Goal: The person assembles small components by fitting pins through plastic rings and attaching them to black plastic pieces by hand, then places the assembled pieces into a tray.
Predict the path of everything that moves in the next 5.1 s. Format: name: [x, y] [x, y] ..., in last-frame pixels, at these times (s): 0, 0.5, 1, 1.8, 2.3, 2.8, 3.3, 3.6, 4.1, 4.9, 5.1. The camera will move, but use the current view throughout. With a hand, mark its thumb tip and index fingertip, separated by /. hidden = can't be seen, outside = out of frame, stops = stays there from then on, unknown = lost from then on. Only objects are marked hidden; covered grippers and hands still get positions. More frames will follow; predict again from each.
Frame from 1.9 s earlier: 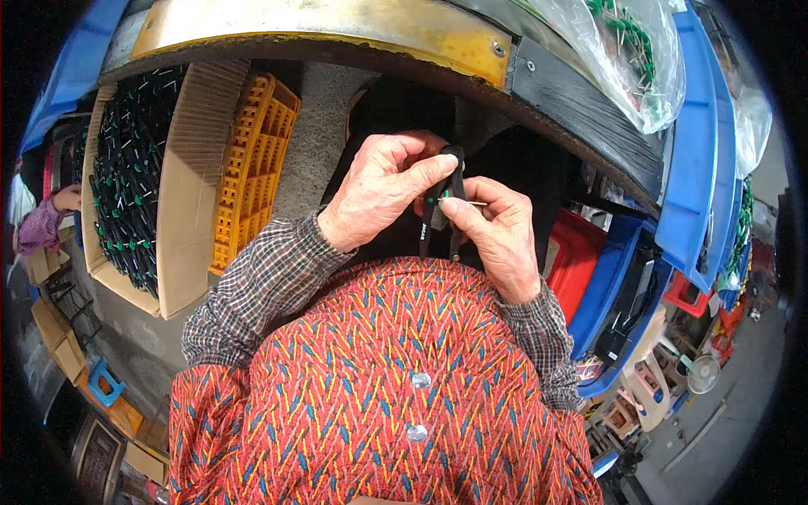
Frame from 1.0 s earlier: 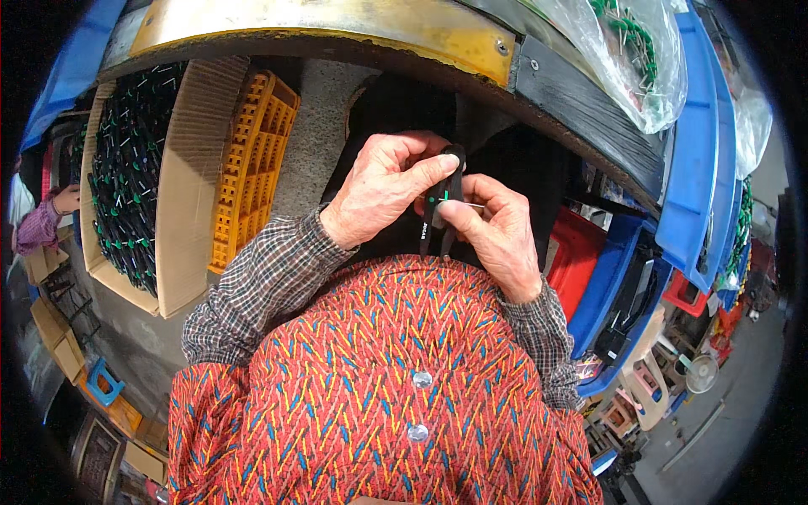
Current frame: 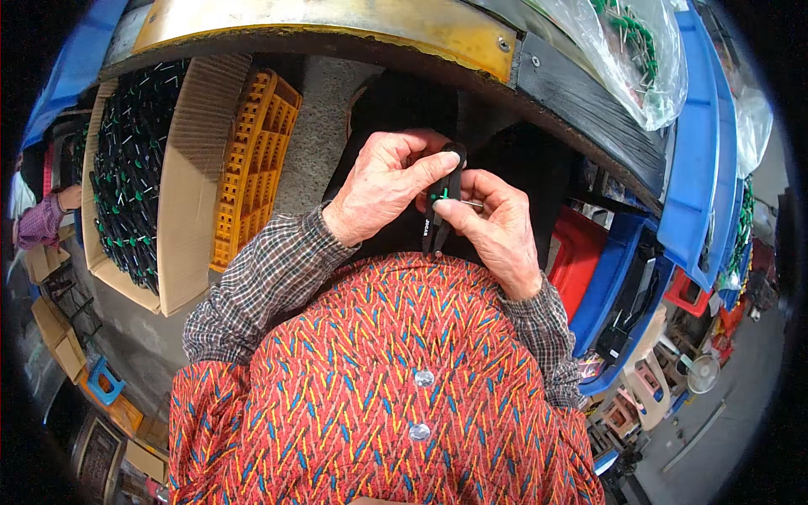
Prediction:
black plastic assembly with green rings and pin: [442, 197] [438, 197] [437, 197] [226, 193] [123, 205] hidden hidden hidden hidden hidden hidden
left hand: [453, 161]/[458, 166] [447, 157]/[451, 161] [444, 154]/[449, 162] [215, 159]/[221, 149] [110, 176]/[111, 171] [132, 179]/[117, 167] [137, 185]/[124, 175] [112, 176]/[102, 164] unknown
right hand: [441, 203]/[442, 194] [437, 213]/[442, 195] [439, 219]/[444, 199] [460, 196]/[455, 188] [451, 193]/[447, 186] [451, 193]/[447, 188] [448, 195]/[445, 190] [457, 200]/[454, 196] [439, 197]/[438, 195] [430, 188]/[429, 186] [435, 193]/[436, 186]

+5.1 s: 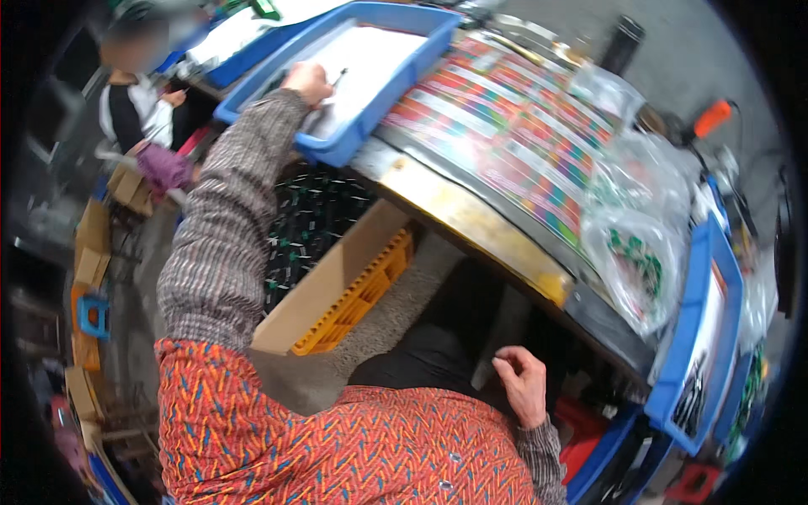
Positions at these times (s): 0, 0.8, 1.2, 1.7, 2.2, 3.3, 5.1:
black plastic arm with round end: [327, 93] [320, 74] [322, 63] [444, 118] [545, 257] [516, 317] [503, 327]
metal pin with green ring: hidden hidden hidden hidden [639, 296] [541, 342] [527, 345]
left hand: [330, 90]/[322, 92] [329, 69]/[322, 71] [330, 55]/[328, 58] [446, 121]/[449, 117] [543, 261]/[544, 263] [524, 325]/[519, 329] [511, 332]/[508, 335]
right hand: [498, 362]/[500, 359] [625, 303]/[631, 300] [634, 267]/[642, 273] [637, 283]/[639, 287] [639, 307]/[642, 308] [550, 350]/[555, 351] [539, 351]/[539, 354]

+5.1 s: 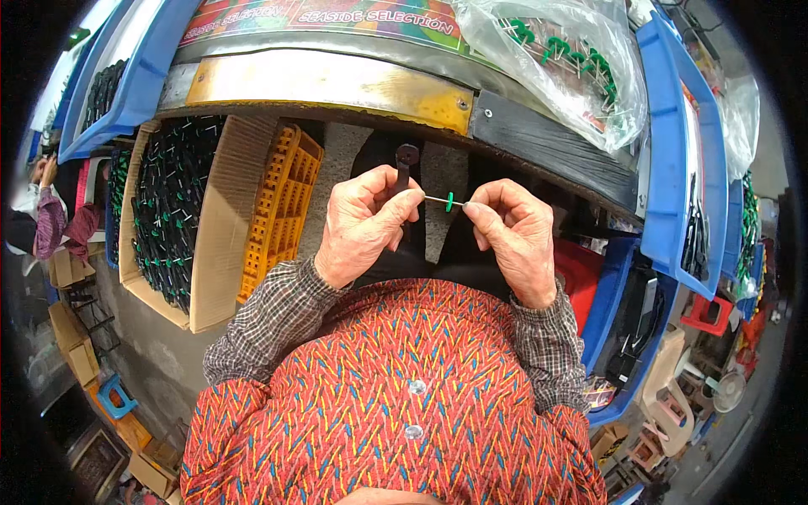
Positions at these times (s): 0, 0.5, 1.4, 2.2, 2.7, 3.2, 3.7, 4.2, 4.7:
black plastic arm with round end: [404, 189] [403, 191] [390, 202] [366, 228] [358, 226] stops
metal pin with green ring: [449, 202] [447, 204] [440, 227] [415, 252] [402, 248] [398, 244] stops
left hand: [416, 193]/[416, 198] [416, 195]/[416, 203] [393, 212]/[399, 200] [360, 230]/[373, 218] [351, 232]/[368, 219] stops
right hand: [468, 206]/[472, 209] [464, 213]/[470, 210] [433, 240]/[440, 233] [409, 266]/[420, 252] [398, 264]/[409, 244] [398, 257]/[407, 237] [393, 258]/[401, 239] stops

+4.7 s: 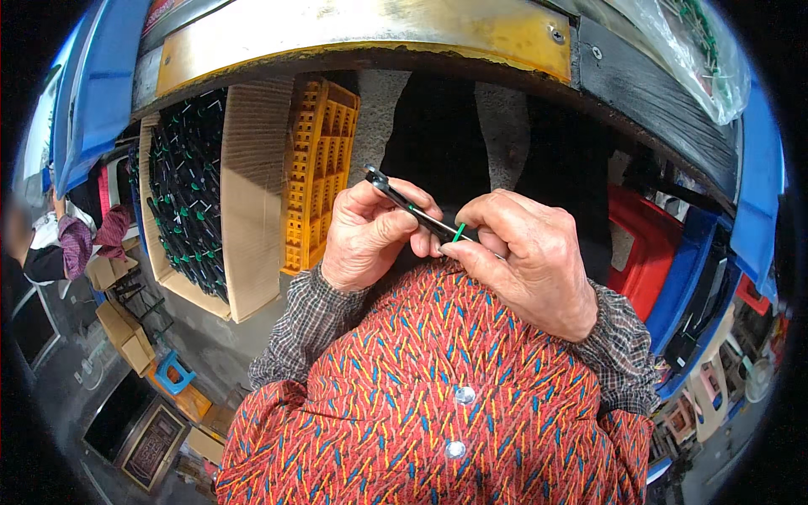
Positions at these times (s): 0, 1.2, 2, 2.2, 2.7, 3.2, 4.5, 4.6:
black plastic arm with round end: [409, 208] [422, 206] [429, 206] [430, 207] [429, 207] [440, 211] [433, 213] [433, 212]
metal pin with green ring: [458, 234] [465, 226] [470, 222] [473, 226] stops
left hand: [403, 218]/[421, 196] [418, 214]/[426, 202] [426, 218]/[431, 206] stops
right hand: [461, 252]/[474, 230] [466, 241]/[480, 221] [474, 241]/[486, 221] [480, 236]/[486, 214] [475, 242]/[486, 222] [480, 237]/[487, 215] [472, 244]/[485, 223] [473, 251]/[487, 229]

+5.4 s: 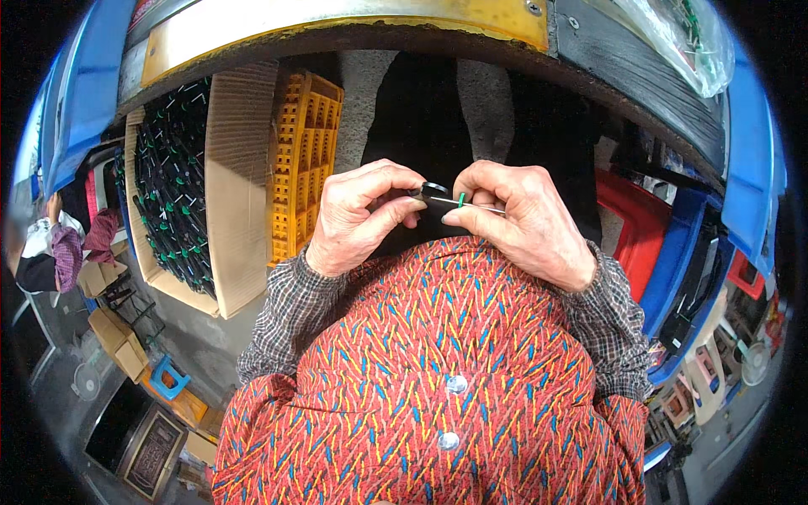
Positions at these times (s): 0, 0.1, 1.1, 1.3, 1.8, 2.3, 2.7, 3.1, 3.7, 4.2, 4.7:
black plastic arm with round end: [427, 196] [430, 197] [416, 197] [419, 199] [411, 197] [406, 196] [407, 196] [409, 197] [414, 196] [418, 198] [411, 193]
metal pin with green ring: [461, 202] [456, 206] [452, 211] [455, 206] [454, 219] [455, 219] [453, 219] [453, 217] [457, 215] [460, 218] [458, 208]
left hand: [415, 201]/[422, 192] [418, 202]/[425, 191] [414, 204]/[420, 186] [412, 203]/[418, 186] [408, 201]/[413, 181] [400, 202]/[410, 180] [402, 203]/[412, 182] [406, 204]/[412, 184] [412, 204]/[415, 189] [419, 210]/[419, 199] [420, 208]/[418, 202]
right hand: [459, 223]/[473, 205] [456, 220]/[469, 198] [448, 224]/[464, 207] [448, 224]/[464, 205] [451, 228]/[465, 215] [448, 232]/[461, 217] [445, 231]/[456, 216] [442, 227]/[459, 216] [452, 225]/[465, 212] [463, 219]/[466, 207] [447, 227]/[470, 210]

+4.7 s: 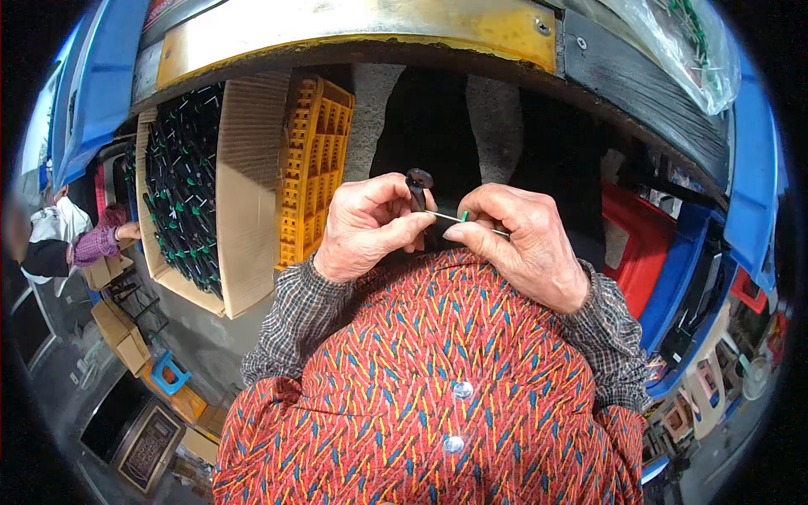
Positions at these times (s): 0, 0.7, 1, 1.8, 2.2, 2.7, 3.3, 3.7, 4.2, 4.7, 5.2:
black plastic arm with round end: [419, 203] [420, 201] [422, 200] [433, 201] [473, 211] [496, 216] [498, 208] stops
metal pin with green ring: [465, 220] [462, 217] [463, 214] [471, 216] [498, 222] [515, 221] [514, 211] stops
left hand: [428, 218]/[426, 212] [429, 216]/[422, 213] [430, 213]/[423, 212] [436, 215]/[435, 201] [468, 228]/[464, 211] [490, 227]/[489, 212] [496, 215]/[491, 201] stops
right hand: [453, 238]/[476, 222] [454, 237]/[471, 209] [453, 232]/[467, 206] [460, 232]/[475, 214] [486, 240]/[495, 216] [503, 239]/[503, 214] [508, 227]/[503, 207] [508, 222]/[504, 200] stops

